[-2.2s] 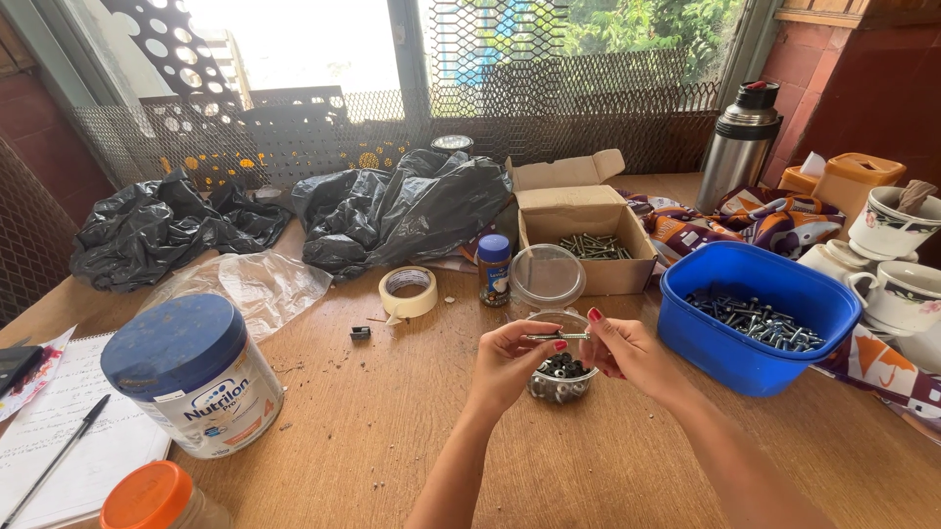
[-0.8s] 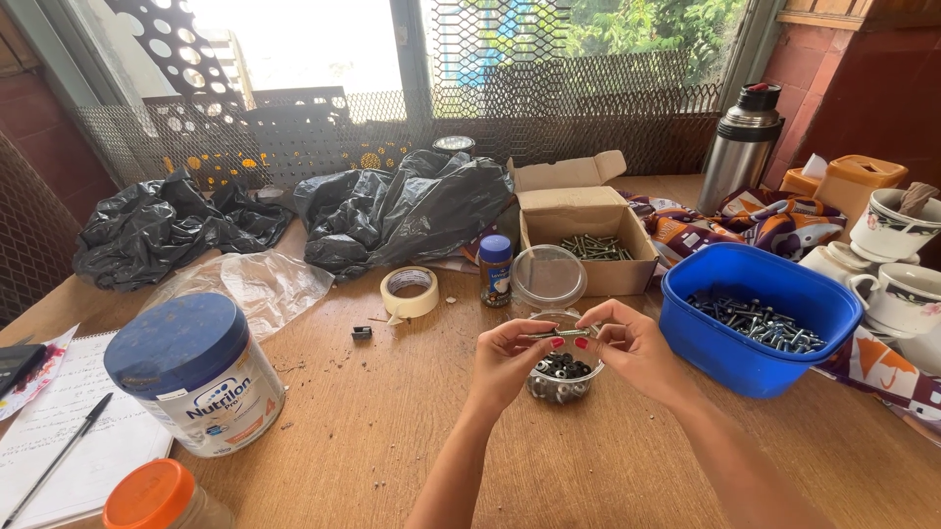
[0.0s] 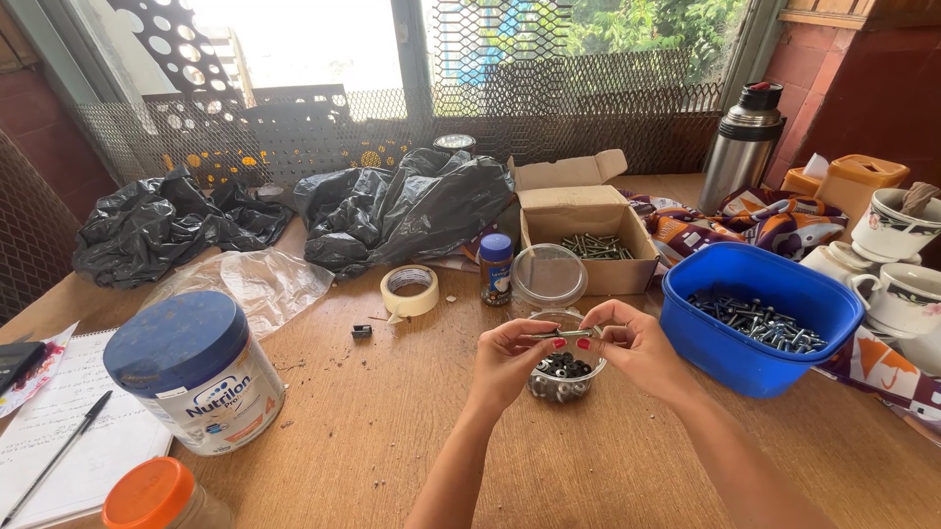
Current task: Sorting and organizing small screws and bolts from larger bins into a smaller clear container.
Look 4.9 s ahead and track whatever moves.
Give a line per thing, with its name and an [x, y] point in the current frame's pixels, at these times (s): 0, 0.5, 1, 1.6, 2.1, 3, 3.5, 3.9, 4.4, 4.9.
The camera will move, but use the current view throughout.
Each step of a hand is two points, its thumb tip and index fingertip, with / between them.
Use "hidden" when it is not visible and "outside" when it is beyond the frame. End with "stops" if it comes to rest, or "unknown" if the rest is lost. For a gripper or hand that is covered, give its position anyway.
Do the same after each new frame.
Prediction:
right hand: [585, 343]/[588, 326] [587, 315]/[587, 352] [579, 335]/[582, 314] [582, 340]/[583, 325] [588, 311]/[592, 361] [589, 314]/[587, 349] [601, 313]/[580, 330] [590, 316]/[591, 351] [583, 317]/[587, 371] [578, 336]/[577, 335]

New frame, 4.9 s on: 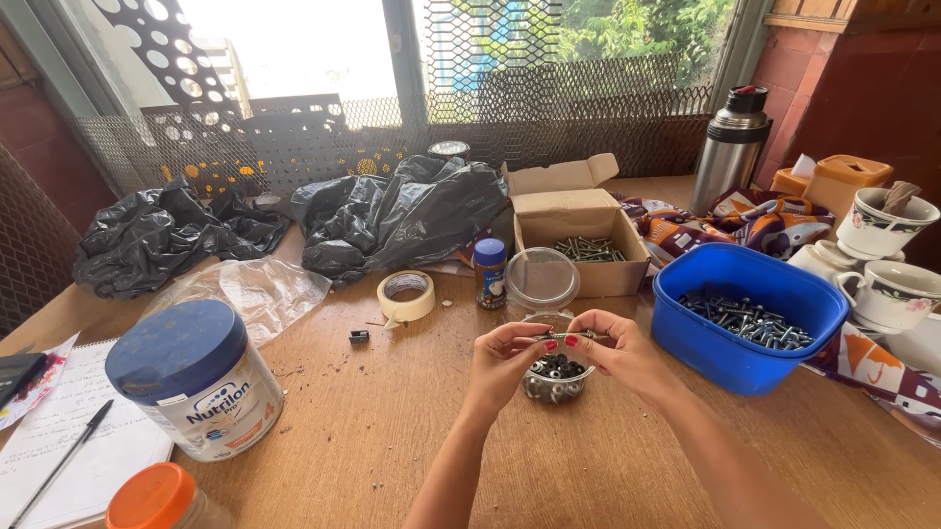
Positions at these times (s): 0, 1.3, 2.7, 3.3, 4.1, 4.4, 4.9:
long silver screw: [565, 335] [561, 338] [568, 337] [574, 330] [601, 290] [608, 251] hidden
left hand: [561, 347]/[554, 327] [564, 349]/[558, 330] [564, 345]/[556, 326] [561, 341]/[550, 325] [566, 358]/[556, 343] stops
right hand: [570, 337]/[570, 336] [574, 321]/[575, 358] [565, 330]/[559, 351] [577, 337]/[577, 330] [621, 290]/[612, 306] [624, 246]/[609, 260] [645, 239]/[648, 238]

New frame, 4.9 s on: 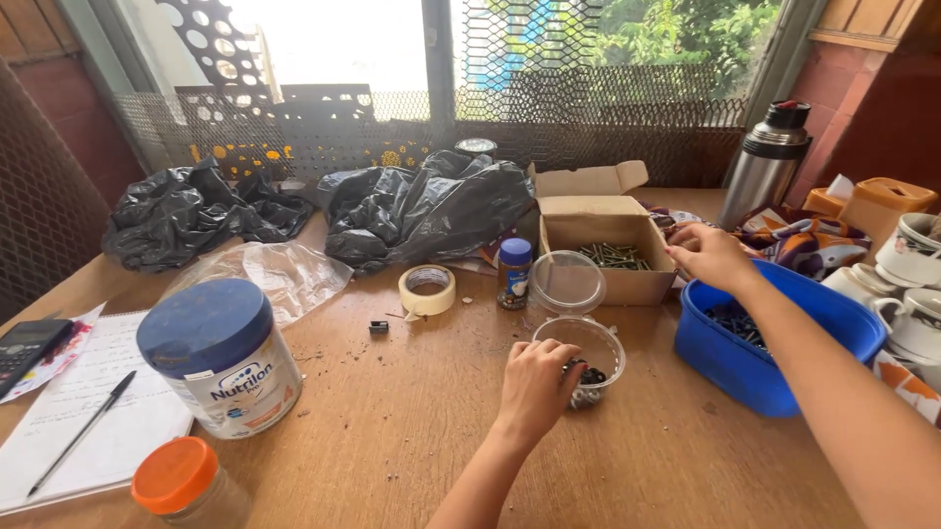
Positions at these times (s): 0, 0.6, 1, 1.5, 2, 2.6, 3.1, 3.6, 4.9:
long silver screw: hidden hidden hidden [623, 316] [593, 335] [591, 341] [590, 341] [596, 354] [591, 345]
left hand: [582, 365]/[579, 354] [579, 357]/[576, 349] [581, 356]/[577, 349] [580, 343]/[582, 345] [583, 343]/[586, 345] [577, 344]/[577, 345] [575, 344]/[576, 345] [589, 358]/[589, 356] [577, 347]/[577, 348]
right hand: [670, 250]/[673, 249] [750, 331]/[760, 327] [753, 321]/[766, 322] [634, 317]/[628, 309] [603, 339]/[594, 334] [596, 347]/[592, 338] [590, 356]/[591, 334] [605, 337]/[613, 381] [590, 356]/[590, 342]

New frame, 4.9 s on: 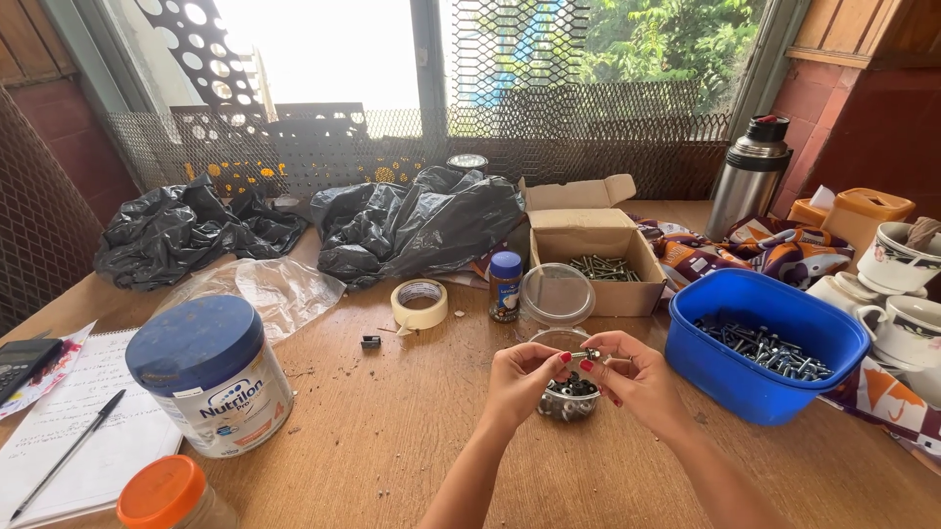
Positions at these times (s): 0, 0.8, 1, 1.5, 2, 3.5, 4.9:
left hand: [568, 357]/[568, 359] [573, 360]/[574, 360] [576, 365]/[577, 363] [574, 361]/[574, 361] [583, 371]/[585, 365] [582, 367]/[581, 361] [578, 359]/[576, 354]
right hand: [581, 366]/[581, 352] [584, 367]/[585, 354] [587, 358]/[588, 366] [582, 364]/[579, 363] [594, 345]/[596, 386] [591, 357]/[585, 360] [603, 344]/[600, 384]

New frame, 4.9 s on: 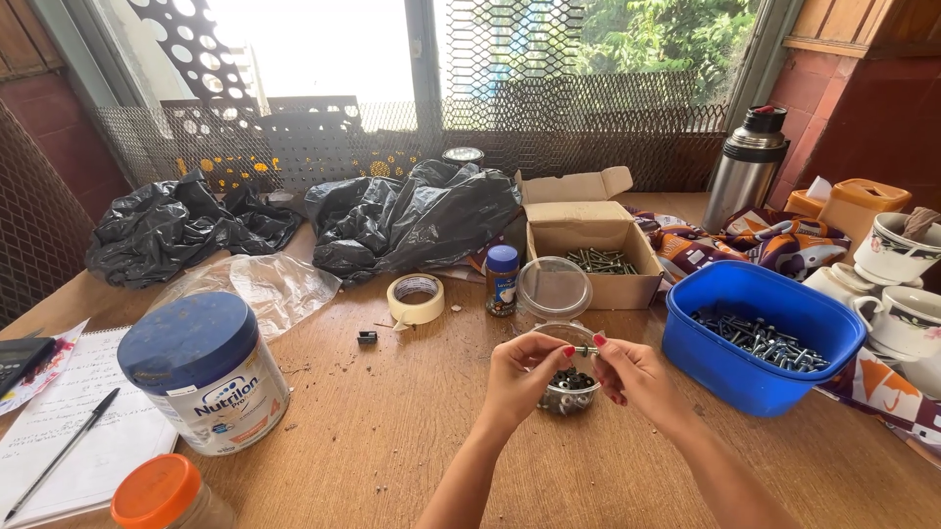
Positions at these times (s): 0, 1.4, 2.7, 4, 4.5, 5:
left hand: [576, 352]/[574, 347] [580, 365]/[578, 350] [584, 370]/[579, 346] [584, 372]/[582, 350] [579, 368]/[575, 345] [576, 367]/[574, 343]
right hand: [600, 337]/[597, 376] [586, 357]/[588, 376] [591, 345]/[587, 374] [591, 342]/[581, 374] [583, 360]/[586, 348] [587, 342]/[581, 375]

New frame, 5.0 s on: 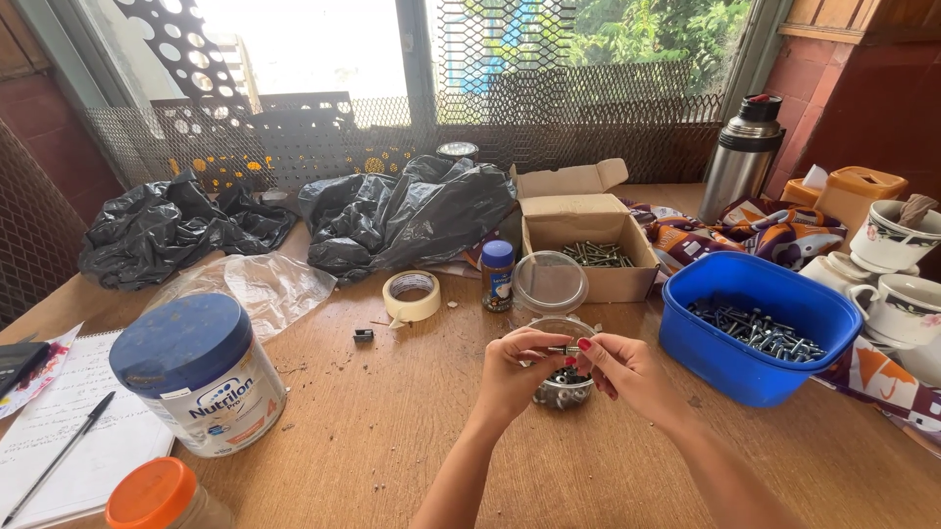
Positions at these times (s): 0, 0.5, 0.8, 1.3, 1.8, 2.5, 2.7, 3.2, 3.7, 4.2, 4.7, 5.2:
right hand: [582, 336]/[577, 370] [582, 367]/[575, 335] [587, 338]/[586, 374] [580, 356]/[579, 342] [591, 337]/[592, 377] [592, 332]/[584, 374] [589, 334]/[590, 374] [586, 347]/[588, 343] [585, 335]/[587, 373] [589, 330]/[577, 360] [584, 354]/[577, 344] [585, 334]/[582, 368]

